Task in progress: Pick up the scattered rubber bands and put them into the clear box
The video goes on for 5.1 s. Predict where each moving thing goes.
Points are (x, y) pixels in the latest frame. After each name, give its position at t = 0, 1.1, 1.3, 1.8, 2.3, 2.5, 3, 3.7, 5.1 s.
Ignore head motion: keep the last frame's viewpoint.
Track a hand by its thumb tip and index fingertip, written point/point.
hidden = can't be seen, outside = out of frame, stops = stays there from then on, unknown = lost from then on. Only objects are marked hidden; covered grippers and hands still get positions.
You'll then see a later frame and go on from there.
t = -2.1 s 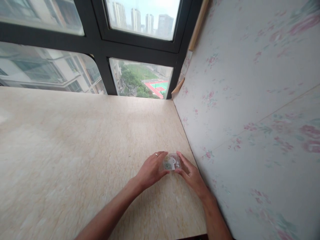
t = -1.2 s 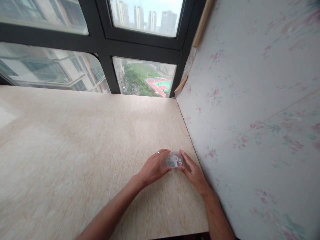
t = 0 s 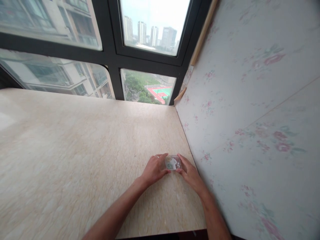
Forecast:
clear plastic box: (172, 164) (170, 165) (170, 165) (171, 166) (173, 165) (175, 167) (175, 167) (158, 158) (190, 176)
clear plastic lid with white label: (173, 161) (172, 162) (172, 161) (172, 162) (174, 162) (175, 163) (175, 163) (161, 155) (191, 173)
bunch of colored rubber bands: (171, 165) (170, 165) (171, 165) (171, 165) (172, 165) (173, 166) (173, 166) (158, 158) (189, 177)
left hand: (169, 171)/(168, 155) (167, 170)/(165, 153) (167, 170)/(165, 153) (168, 170)/(167, 156) (167, 171)/(167, 157) (166, 171)/(167, 158) (157, 169)/(156, 160) (104, 177)/(108, 170) (108, 179)/(111, 173)
right hand: (177, 168)/(177, 154) (182, 189)/(182, 177) (181, 188)/(180, 177) (182, 189)/(177, 182) (182, 190)/(177, 183) (182, 190)/(177, 183) (181, 176)/(185, 158) (160, 164)/(161, 142) (196, 176)/(187, 168)

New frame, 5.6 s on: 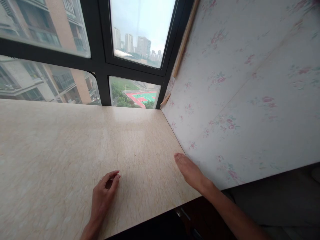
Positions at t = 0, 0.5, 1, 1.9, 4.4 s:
clear plastic box: (184, 163) (186, 163) (186, 163) (186, 163) (139, 158)
clear plastic lid with white label: (185, 161) (186, 161) (186, 161) (186, 161) (141, 155)
bunch of colored rubber bands: (184, 164) (185, 165) (185, 165) (185, 165) (138, 160)
left hand: (119, 176)/(118, 174) (117, 176)/(117, 173) (112, 175)/(113, 170) (123, 177)/(121, 181) (123, 221)/(122, 196)
right hand: (183, 168)/(172, 157) (148, 167)/(144, 165) (148, 174)/(144, 177) (149, 174)/(148, 178) (142, 164)/(132, 145)

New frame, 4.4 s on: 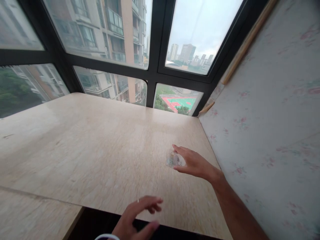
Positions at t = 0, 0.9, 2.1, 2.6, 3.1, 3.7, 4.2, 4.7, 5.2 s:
clear plastic box: (174, 160) (146, 158) (91, 151) (78, 147) (102, 151) (198, 177) (206, 171) (198, 171) (197, 176)
clear plastic lid with white label: (177, 158) (150, 155) hidden hidden (200, 182) (215, 164) (216, 163) (215, 166) (215, 166)
bunch of colored rubber bands: (173, 161) (144, 158) (90, 151) (102, 153) stops
left hand: (155, 211)/(156, 189) (142, 160)/(143, 151) (101, 149)/(94, 145) (90, 141)/(83, 137) (103, 150)/(98, 140) (203, 187)/(197, 170) (209, 180)/(203, 163) (198, 180)/(196, 162) (194, 184)/(192, 161)
right hand: (176, 167)/(170, 146) (147, 161)/(149, 160) unknown

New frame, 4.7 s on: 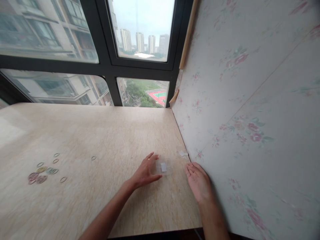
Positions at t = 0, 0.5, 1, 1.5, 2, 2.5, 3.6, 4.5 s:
bunch of colored rubber bands: (41, 175) (41, 175) (41, 175) (44, 175) (58, 174) (50, 177) (44, 179) (46, 182)
left hand: (160, 177)/(160, 158) (156, 182)/(155, 157) (75, 183)/(78, 174) (43, 175)/(41, 175) (48, 166)/(46, 165) (41, 187)/(47, 186) (43, 182)/(48, 180) (37, 187)/(41, 190)
right hand: (190, 166)/(192, 164) (181, 181)/(184, 174) unknown

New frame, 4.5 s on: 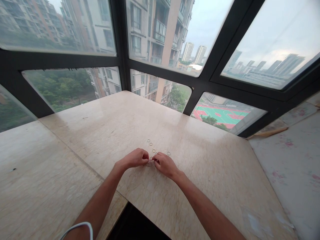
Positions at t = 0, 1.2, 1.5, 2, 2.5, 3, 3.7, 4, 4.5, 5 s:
bunch of colored rubber bands: (151, 160) (149, 158) (151, 157) (155, 154) (152, 164) (155, 159) (163, 156) stops
left hand: (147, 161)/(146, 164) (144, 154)/(143, 153) (146, 159)/(147, 153) (151, 161)/(153, 154) (137, 150)/(138, 149) (149, 167)/(149, 159) (138, 152)/(140, 149) (146, 154)/(148, 152) (151, 154)/(153, 150) (159, 155)/(158, 156)
right hand: (155, 162)/(152, 161) (161, 155)/(160, 155) (154, 164)/(154, 165) (161, 150)/(160, 148) (156, 161)/(154, 162) (158, 166)/(154, 167) (169, 150)/(168, 147) (173, 150)/(171, 148) (174, 163)/(172, 163) (169, 152)/(168, 154)

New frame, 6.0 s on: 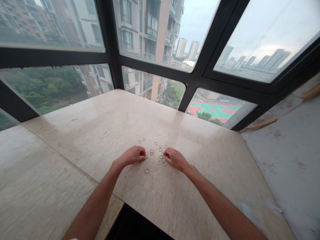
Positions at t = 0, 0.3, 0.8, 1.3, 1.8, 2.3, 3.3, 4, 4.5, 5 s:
left hand: (145, 159)/(144, 159) (143, 154)/(142, 155) (135, 144)/(135, 146) (138, 145)/(138, 142) (159, 158)/(156, 157) (186, 161)/(184, 161) (151, 169)/(152, 165) (175, 167)/(175, 162) (178, 159)/(176, 159) (166, 146)/(165, 145)
right hand: (166, 156)/(164, 157) (177, 153)/(174, 152) (167, 157)/(167, 160) (181, 167)/(179, 168) (214, 209)/(208, 206) (215, 208)/(208, 205) (214, 209)/(207, 206) (216, 209)/(208, 205) stops

